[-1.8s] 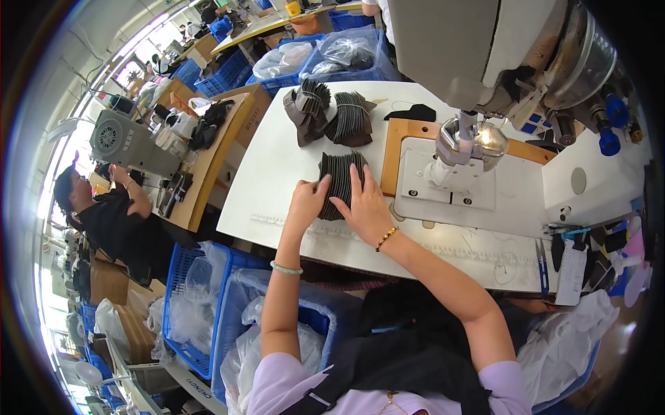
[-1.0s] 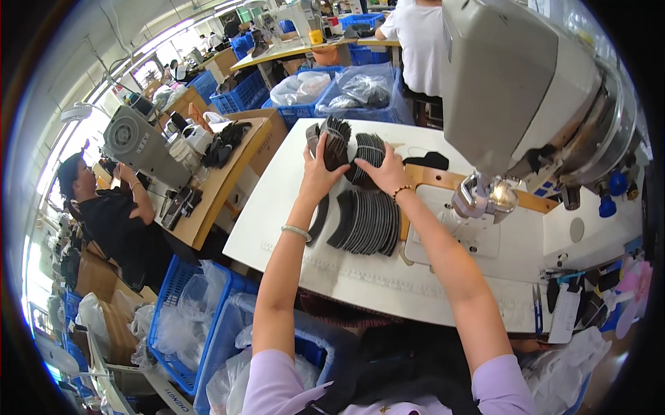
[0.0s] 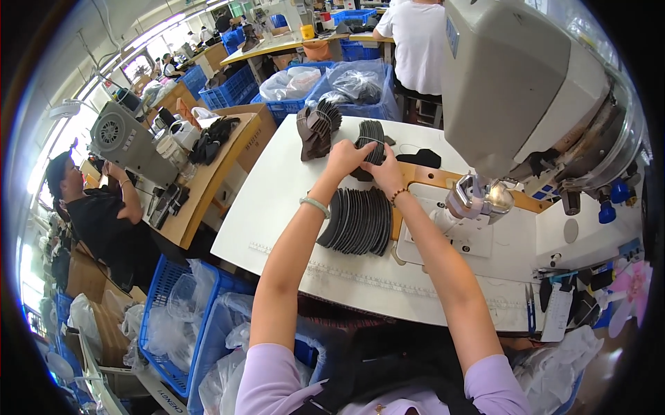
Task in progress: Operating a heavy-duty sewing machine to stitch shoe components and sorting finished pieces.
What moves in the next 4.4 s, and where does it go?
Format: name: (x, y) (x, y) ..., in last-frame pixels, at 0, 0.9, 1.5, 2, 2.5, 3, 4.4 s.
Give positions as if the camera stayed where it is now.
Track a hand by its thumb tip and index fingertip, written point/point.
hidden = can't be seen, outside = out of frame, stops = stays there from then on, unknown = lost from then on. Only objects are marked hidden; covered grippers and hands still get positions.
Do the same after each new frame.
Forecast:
banded bundle of dark curved shoe pieces: (371, 144) (354, 149) (354, 149) (354, 149) (352, 149) (352, 149) (359, 144)
left hand: (372, 145)/(352, 159) (358, 157)/(355, 156) (356, 156)/(357, 157) (358, 156)/(358, 157) (352, 151)/(356, 156) (347, 148)/(355, 155) (361, 160)/(339, 148)
right hand: (359, 163)/(385, 143) (369, 170)/(372, 154) (378, 170)/(366, 157) (365, 171)/(369, 160) (368, 172)/(357, 158) (368, 173)/(354, 163) (365, 162)/(383, 139)

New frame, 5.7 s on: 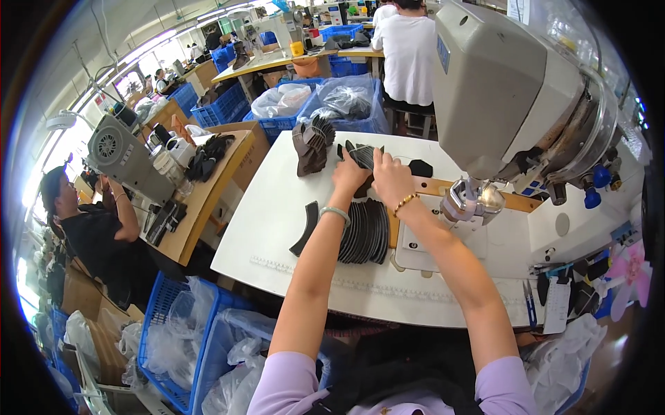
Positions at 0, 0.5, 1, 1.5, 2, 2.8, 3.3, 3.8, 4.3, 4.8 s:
loose stack of dark curved shoe pieces: (365, 231) (365, 231) (365, 231) (354, 231) (335, 227) (356, 226) (338, 223) (338, 225) (345, 222) (345, 222)
small stack of gray-edged curved pieces: hidden (400, 208) (398, 209) (391, 212) (341, 204) (388, 199) (404, 205) (365, 210) (376, 218) (376, 218)
dark curved shoe piece: (306, 228) (306, 228) (305, 228) (323, 218) hidden hidden hidden hidden hidden hidden
white sack: (563, 361) (563, 361) (563, 361) (563, 361) (563, 361) (563, 361) (563, 361) (563, 361) (563, 361) (565, 379)
left hand: (370, 171)/(340, 147) (359, 163)/(334, 144) (307, 221)/(292, 209) (323, 230)/(319, 214) (320, 223)/(316, 218) (354, 235)/(348, 209) (371, 239)/(368, 215) (327, 229)/(326, 213) (304, 221)/(302, 207) (443, 340)/(455, 338)
right hand: (373, 180)/(381, 157) (404, 232)/(423, 198) (394, 235)/(419, 202) (381, 236)/(412, 209) (340, 235)/(355, 197) (382, 222)/(404, 206) (399, 228)/(425, 197) (356, 240)/(372, 209) (346, 250)/(363, 214) (535, 360)/(546, 354)

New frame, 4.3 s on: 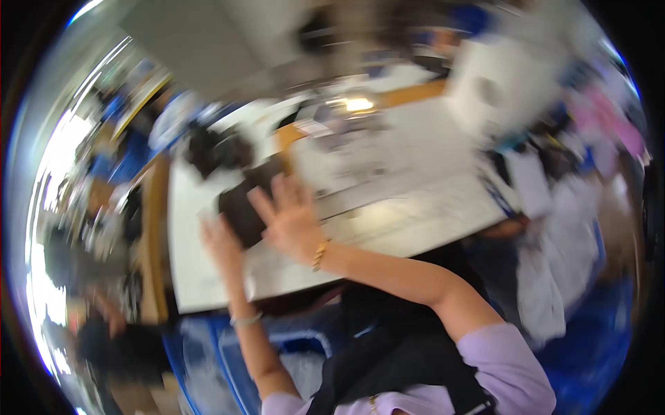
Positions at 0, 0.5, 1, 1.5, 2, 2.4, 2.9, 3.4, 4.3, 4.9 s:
white sack: (559, 249) (578, 260) (556, 247) (583, 256) (567, 265) (561, 256) (564, 262) (575, 253) stops
stack of black shoe panels: hidden hidden (580, 260) (580, 256) (552, 277) (550, 274) (548, 280) (450, 210) (368, 210) (384, 222)
left hand: (224, 223)/(215, 212) (401, 280)/(413, 273) (518, 290)/(530, 284) (548, 248)/(566, 232) (514, 283)/(517, 281) (510, 276)/(509, 275) (501, 286)/(516, 280) (401, 217)/(412, 204) (345, 206)/(353, 200) (353, 215)/(371, 213)
right hand: (267, 231)/(259, 190) (533, 247)/(543, 237) (600, 269)/(599, 277) (560, 269)/(563, 265) (540, 266)/(546, 259) (530, 267)/(540, 255) (540, 281)/(551, 267) (464, 195)/(454, 183) (417, 70)/(404, 104) (387, 82)/(392, 96)

